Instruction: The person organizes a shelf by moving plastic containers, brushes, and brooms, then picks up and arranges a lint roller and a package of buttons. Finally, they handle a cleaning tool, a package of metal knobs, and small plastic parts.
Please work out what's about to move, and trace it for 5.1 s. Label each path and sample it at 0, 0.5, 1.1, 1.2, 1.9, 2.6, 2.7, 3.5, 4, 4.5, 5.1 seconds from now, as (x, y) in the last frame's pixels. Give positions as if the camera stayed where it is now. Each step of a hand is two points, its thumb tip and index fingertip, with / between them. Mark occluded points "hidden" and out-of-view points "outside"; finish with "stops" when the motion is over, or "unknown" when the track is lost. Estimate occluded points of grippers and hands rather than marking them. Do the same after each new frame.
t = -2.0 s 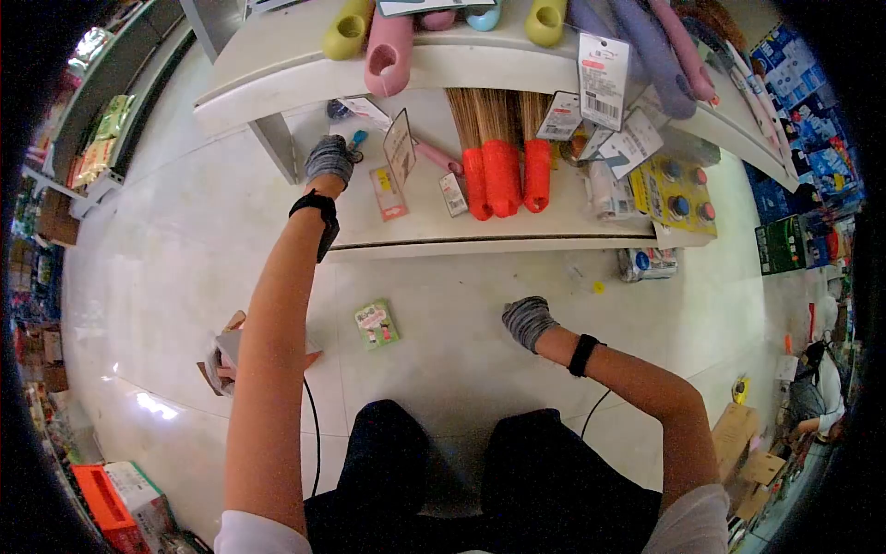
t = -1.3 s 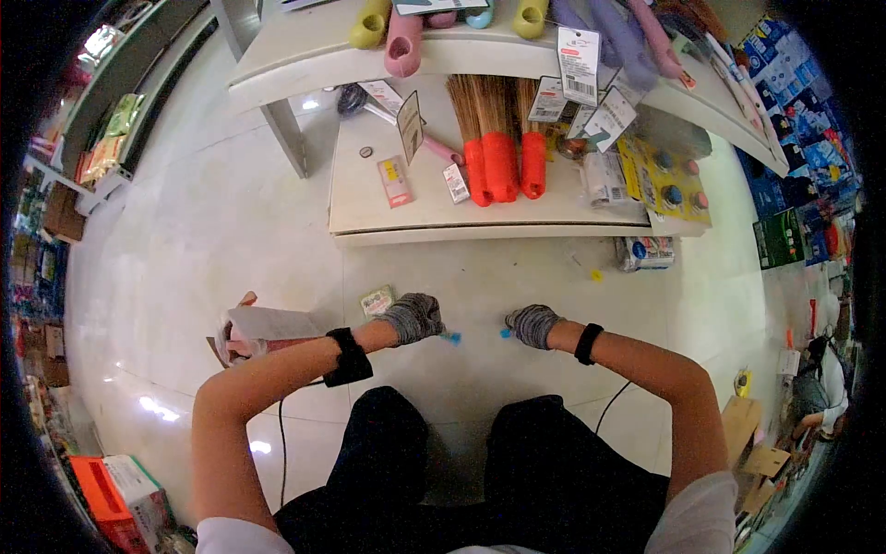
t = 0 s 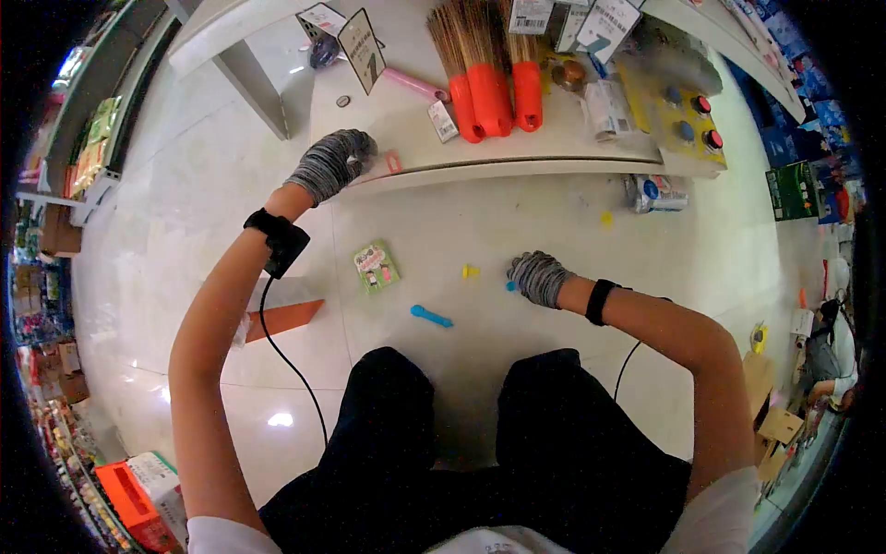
pink and yellow price label: (382, 165) (362, 175) (360, 172) (361, 172) (370, 171) stops
small round brown cap: (343, 101) (343, 101) (343, 101) (343, 101) (343, 101) (343, 101) (343, 101) (343, 101) (343, 100) (344, 109) (339, 119)
left hand: (366, 163)/(369, 151) (355, 162)/(359, 159) (356, 156)/(366, 152) (356, 154)/(367, 152) (370, 160)/(370, 156) (371, 161)/(365, 156) (368, 161)/(363, 157) (334, 125)/(334, 104) (335, 108)/(343, 97) (348, 108)/(336, 110) (341, 118)/(327, 117)
right hand: (524, 284)/(518, 277) (522, 285)/(519, 281) (520, 285)/(518, 280) (521, 286)/(518, 280) (515, 286)/(516, 278) (516, 284)/(517, 278) (515, 284)/(517, 278) (520, 303)/(513, 278) (523, 284)/(517, 278) stops

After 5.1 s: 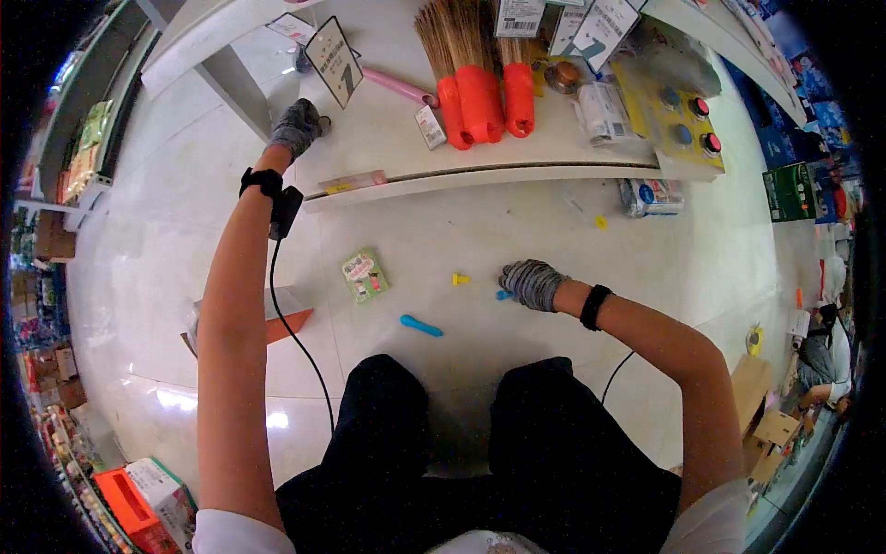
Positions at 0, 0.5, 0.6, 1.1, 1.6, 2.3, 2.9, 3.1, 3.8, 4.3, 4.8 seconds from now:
blue plastic toy fork: (504, 295) (503, 294) (502, 296) (492, 289) (509, 271) (507, 312) (497, 273) (492, 274) (493, 271) (503, 251) (496, 263)
small round brown cap: (325, 125) (356, 105) (390, 127) (454, 237) (467, 272) (489, 316) (483, 266) (474, 265) (480, 259) (495, 234) (477, 257)
left hand: (327, 124)/(313, 123) (351, 113)/(346, 102) (385, 135)/(379, 120) (447, 250)/(457, 229) (459, 271)/(468, 276) (486, 308)/(487, 311) (476, 271)/(489, 246) (475, 283)/(490, 251) (489, 287)/(496, 248) (507, 292)/(498, 213) (494, 283)/(497, 238)
right hand: (515, 291)/(508, 284) (516, 294)/(509, 286) (519, 295)/(510, 286) (512, 301)/(509, 288) (525, 288)/(518, 264) (529, 310)/(509, 303) (525, 278)/(507, 270) (528, 284)/(510, 274) (532, 279)/(515, 276) (529, 267)/(524, 247) (510, 279)/(511, 261)

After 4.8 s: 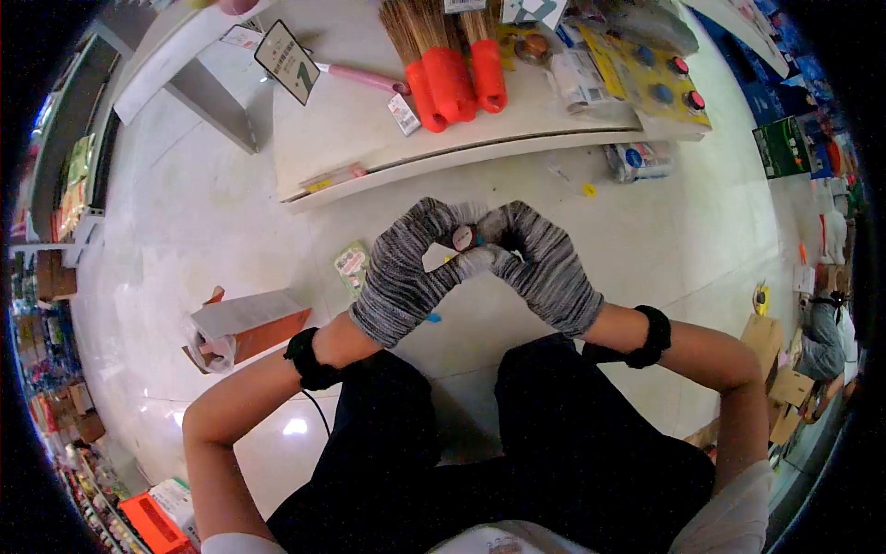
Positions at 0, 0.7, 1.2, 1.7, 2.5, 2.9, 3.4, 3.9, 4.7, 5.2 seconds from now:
blue plastic toy fork: (480, 240) (505, 257) (511, 266) stops
small round brown cap: (462, 237) (461, 347) stops
pink-handled scrub brush: (341, 72) (341, 72) (317, 68) (289, 70) hidden hidden hidden hidden hidden hidden
bunch of red-handled bamboo brooms: (444, 61) (444, 61) (444, 61) (444, 61) (444, 61) (444, 61) (444, 61) (444, 61) (426, 59) (336, 84)
left hand: (474, 258)/(471, 211) (426, 270)/(417, 251) (436, 309)/(441, 289) (436, 309)/(440, 298) (446, 296)/(456, 280) (450, 292)/(453, 283) (446, 297)/(451, 285) (444, 146)/(434, 137) (431, 55)/(396, 72) (332, 80)/(308, 101)
right hand: (490, 252)/(490, 234) (503, 256)/(499, 235) (359, 94)/(355, 66) (353, 75)/(356, 67) unknown

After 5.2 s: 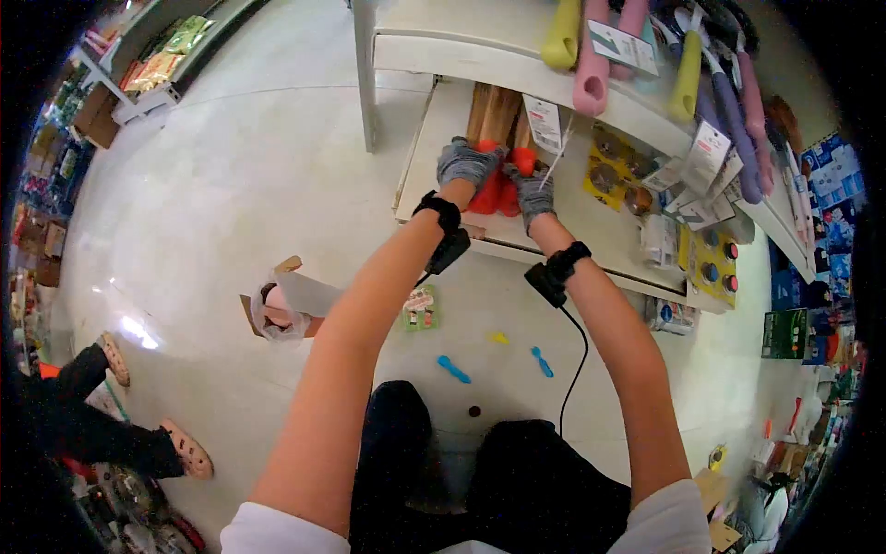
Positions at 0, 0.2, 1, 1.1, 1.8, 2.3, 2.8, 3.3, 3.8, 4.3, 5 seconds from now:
bunch of red-handled bamboo brooms: (500, 152) (466, 147) (457, 147) (456, 147) (453, 146) (491, 144) (477, 146) stops
white packaged lint roller: (659, 240) (659, 240) (659, 240) (659, 240) (659, 240) (659, 240) (657, 243) (624, 275) (575, 335) (536, 343) (531, 339)
left hand: (504, 151)/(468, 150) (470, 143)/(438, 145) (461, 144)/(430, 138) (463, 145)/(430, 138) (453, 143)/(424, 129) (505, 188)/(512, 145) (557, 249)/(582, 208) (576, 310)/(615, 275) (557, 342)/(568, 314) (520, 334)/(511, 328) (512, 330)/(510, 334)
right hand: (502, 168)/(517, 158) (469, 158)/(491, 148) (481, 160)/(498, 164) (485, 163)/(503, 163) (522, 174)/(542, 164) (640, 270)/(636, 274) (659, 256)/(646, 262) (633, 296)/(613, 311) (629, 335)/(621, 344) (648, 328)/(648, 329) (663, 320)/(666, 301)

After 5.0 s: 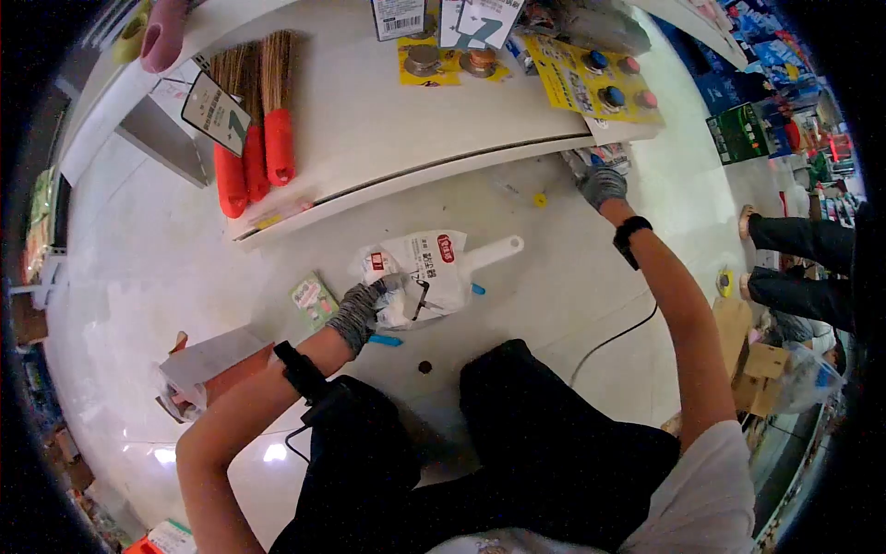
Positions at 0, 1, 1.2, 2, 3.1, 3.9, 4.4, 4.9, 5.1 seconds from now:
white packaged lint roller: (422, 276) (438, 295) (435, 275) (448, 249) (460, 338) (449, 328) stops
Dust Sticker refill pack: (598, 163) (568, 266) (571, 278) (571, 278) (539, 257) (499, 277) (447, 146) (381, 28) (376, 36)
left hand: (393, 280)/(399, 282) (408, 304)/(400, 265) (399, 293)/(394, 253) (394, 220)/(435, 225) (444, 343)/(434, 329) (472, 303)/(473, 240) (391, 186)/(398, 107) (347, 83)/(348, 45) (343, 75)/(344, 42)
right hand: (580, 174)/(574, 151) (511, 263)/(496, 302) (503, 287)/(490, 327) (464, 339)/(469, 336) (553, 285)/(551, 237) (488, 309)/(472, 240) (510, 293)/(505, 246) (520, 345)/(515, 309) (524, 337)/(522, 302)

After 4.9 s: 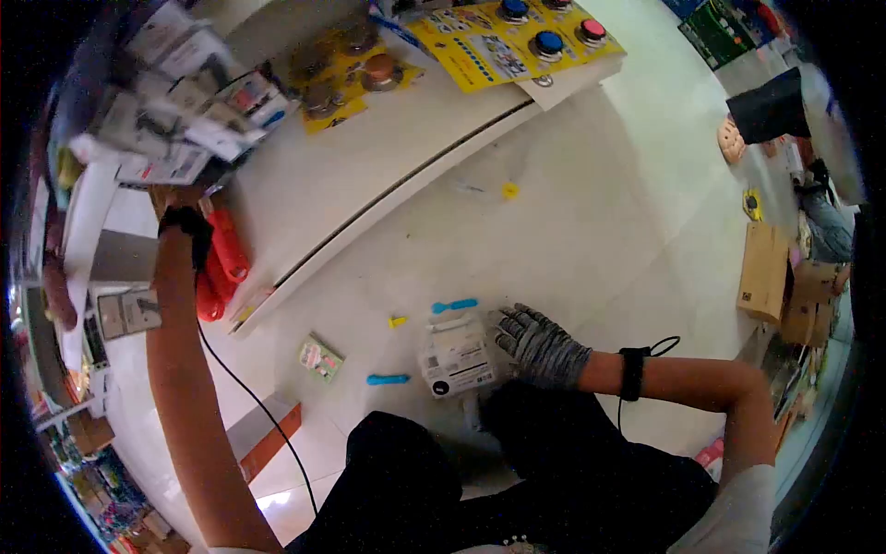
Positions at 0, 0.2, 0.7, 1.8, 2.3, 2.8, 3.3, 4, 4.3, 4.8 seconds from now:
Dust Sticker refill pack: (252, 102) (258, 108) hidden (217, 143) stops
copper knob on yellow card: (381, 72) (381, 72) (381, 72) (381, 72) (381, 72) (381, 72) (367, 85) (346, 120) (334, 144) (334, 144)
silver knobs on yellow card: (324, 83) (324, 83) (324, 83) (324, 83) (324, 83) (324, 83) (324, 83) (314, 106) (322, 81) hidden
left hand: (254, 165)/(242, 126) (252, 155)/(240, 122) (284, 160)/(271, 120) (460, 369)/(471, 348) (496, 393)/(509, 375) (502, 398)/(516, 380) (495, 389)/(504, 368) (495, 384)/(501, 359) (495, 383)/(499, 357) (484, 385)/(484, 352)
right hand: (511, 368)/(497, 331) (516, 356)/(507, 319) (483, 342)/(467, 319) (379, 289)/(376, 279) (309, 237)/(323, 218) (373, 98)/(378, 66) (371, 96)/(381, 68) (299, 122)/(305, 95) (327, 99)/(333, 73) (327, 79)/(330, 59)

